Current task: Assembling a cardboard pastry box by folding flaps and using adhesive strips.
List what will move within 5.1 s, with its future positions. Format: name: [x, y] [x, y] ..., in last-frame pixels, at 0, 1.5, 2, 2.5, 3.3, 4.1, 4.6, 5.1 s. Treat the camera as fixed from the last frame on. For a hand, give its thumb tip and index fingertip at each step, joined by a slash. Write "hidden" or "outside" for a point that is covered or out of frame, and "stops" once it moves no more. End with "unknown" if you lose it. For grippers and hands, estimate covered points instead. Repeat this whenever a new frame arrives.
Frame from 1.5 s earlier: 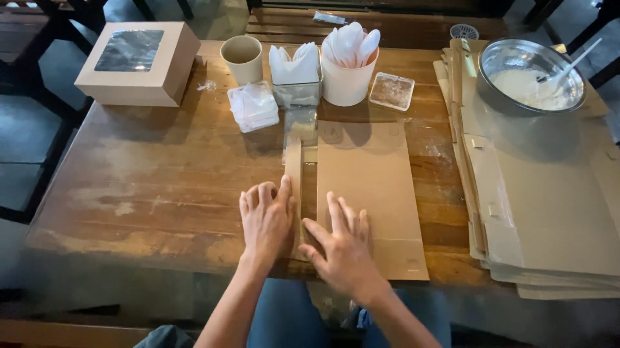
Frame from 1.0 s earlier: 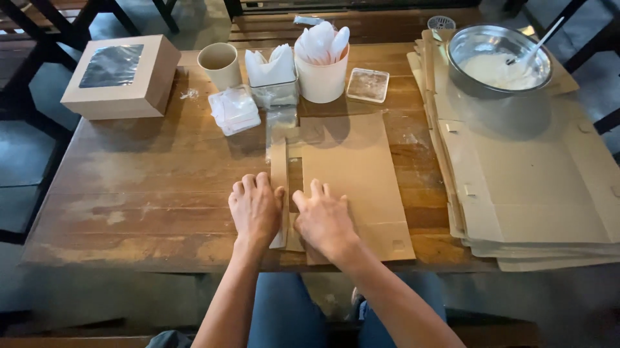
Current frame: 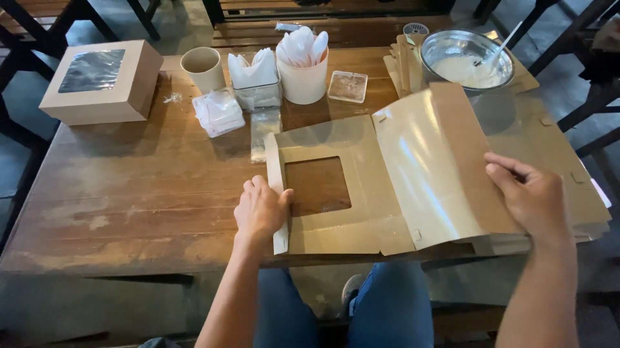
flat cardboard pastry box blank with window: [387, 184] [346, 179] [342, 190] [346, 195] [354, 203] stops
left hand: [287, 188]/[265, 191] [334, 184]/[332, 125] [395, 193]/[378, 161] [344, 213]/[325, 181] [324, 219]/[310, 192] [299, 230]/[299, 209] [294, 188]/[304, 176] [295, 188]/[302, 175]
right hand: [491, 169]/[489, 159] [386, 185]/[379, 168] [394, 176]/[386, 164] [378, 186]/[375, 162] [320, 201]/[308, 188] [304, 211]/[297, 202] [296, 253]/[291, 233] [291, 289]/[293, 259]

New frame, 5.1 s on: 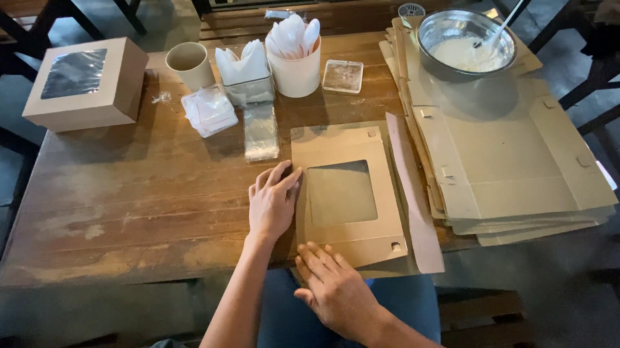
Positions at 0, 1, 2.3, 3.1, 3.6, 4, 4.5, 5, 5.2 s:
flat cardboard pastry box blank with window: [356, 198] [360, 190] [360, 192] [355, 191] [357, 191] [380, 187] [363, 189] [382, 188] [379, 181]
left hand: [294, 187]/[301, 173] [303, 210]/[297, 187] [293, 190]/[296, 165] [336, 224]/[325, 183] [377, 267]/[359, 212] [330, 237]/[336, 207] [240, 245]/[246, 236] [226, 250]/[227, 250] [225, 246]/[224, 262]
right hand: [295, 291]/[295, 260] [307, 160]/[297, 149] [304, 229]/[297, 207] [406, 265]/[423, 212] [436, 244]/[433, 222] [475, 236]/[469, 220] [503, 234]/[496, 229] [538, 223]/[542, 211] [541, 211]/[545, 196]

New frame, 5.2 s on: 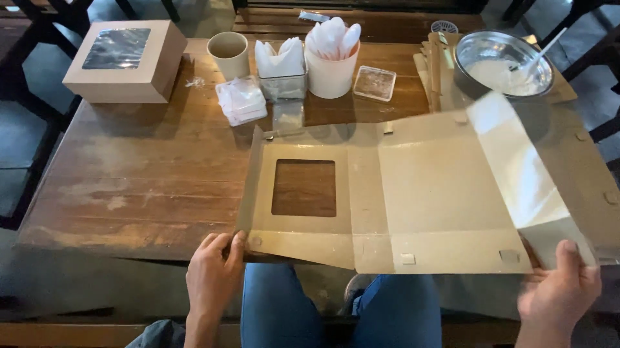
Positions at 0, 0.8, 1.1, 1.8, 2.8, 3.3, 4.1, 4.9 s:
flat cardboard pastry box blank with window: [402, 191] [382, 186] [371, 190] [366, 189] [371, 188] [375, 192] [384, 193] [386, 192]
left hand: [240, 235]/[237, 251] [232, 238]/[245, 234] [238, 245]/[245, 234] [241, 230]/[237, 210] [232, 225]/[238, 223] [234, 227]/[239, 223] [237, 236]/[248, 232] [261, 228]/[252, 229]
right hand: [565, 244]/[570, 229] [388, 229]/[381, 209] [269, 237]/[261, 226] [266, 247]/[247, 228] [251, 251]/[241, 236] [250, 252]/[245, 241] [320, 273]/[298, 243] [327, 229]/[325, 209]

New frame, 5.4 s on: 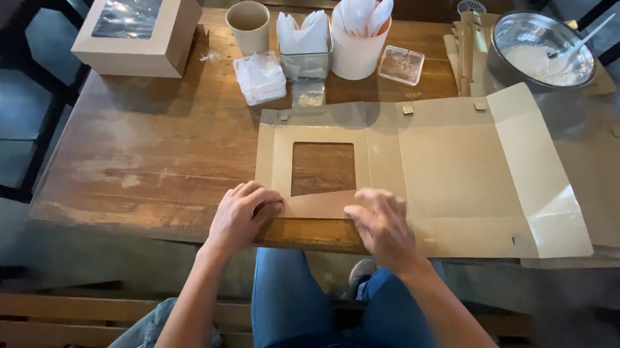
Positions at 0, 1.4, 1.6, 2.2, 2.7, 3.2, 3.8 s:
flat cardboard pastry box blank with window: [407, 179] [404, 178] [399, 177] [389, 176] [398, 174] [405, 176] [409, 179]
right hand: [352, 217]/[348, 213] [326, 232]/[313, 213] [346, 235]/[334, 218] [369, 240]/[367, 220] [370, 246]/[376, 218] [322, 247]/[331, 216] [267, 245]/[273, 216]

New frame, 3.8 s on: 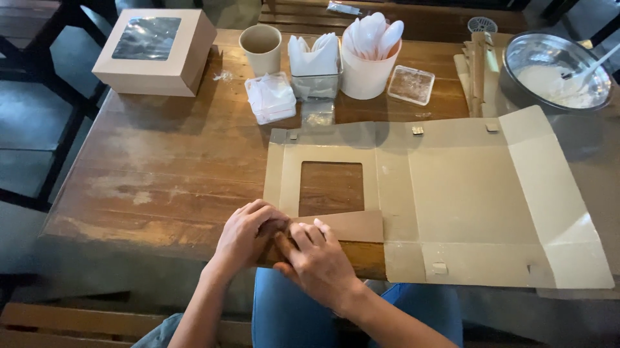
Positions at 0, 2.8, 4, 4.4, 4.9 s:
flat cardboard pastry box blank with window: [418, 200] [417, 192] [372, 193] [362, 195] [362, 193]
left hand: [279, 225]/[284, 224] outside [236, 224]/[225, 226] [327, 278]/[322, 244] [353, 276]/[338, 242]
right hand: [273, 264]/[279, 234] [367, 247]/[366, 232] [329, 259]/[326, 238] [344, 242]/[330, 222] [374, 278]/[371, 237]

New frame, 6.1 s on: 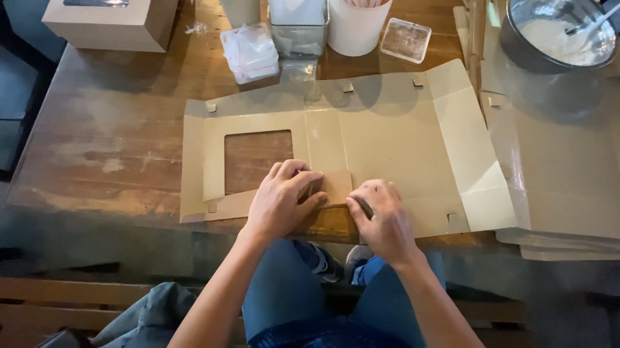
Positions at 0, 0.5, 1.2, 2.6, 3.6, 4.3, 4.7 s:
flat cardboard pastry box blank with window: [344, 155] [345, 153] [346, 154] [344, 151] [348, 152] [326, 174] [324, 197]
left hand: [323, 197]/[318, 177] [322, 194]/[320, 174] [322, 191]/[323, 178] [324, 195]/[319, 177] [332, 206]/[333, 195] [318, 232]/[302, 207] [294, 250]/[309, 223]
right hand: [345, 202]/[351, 201] [332, 221]/[339, 216] [341, 221]/[342, 208] [340, 230]/[345, 209] [414, 259]/[421, 212] [410, 258]/[402, 234] [425, 267]/[412, 253]

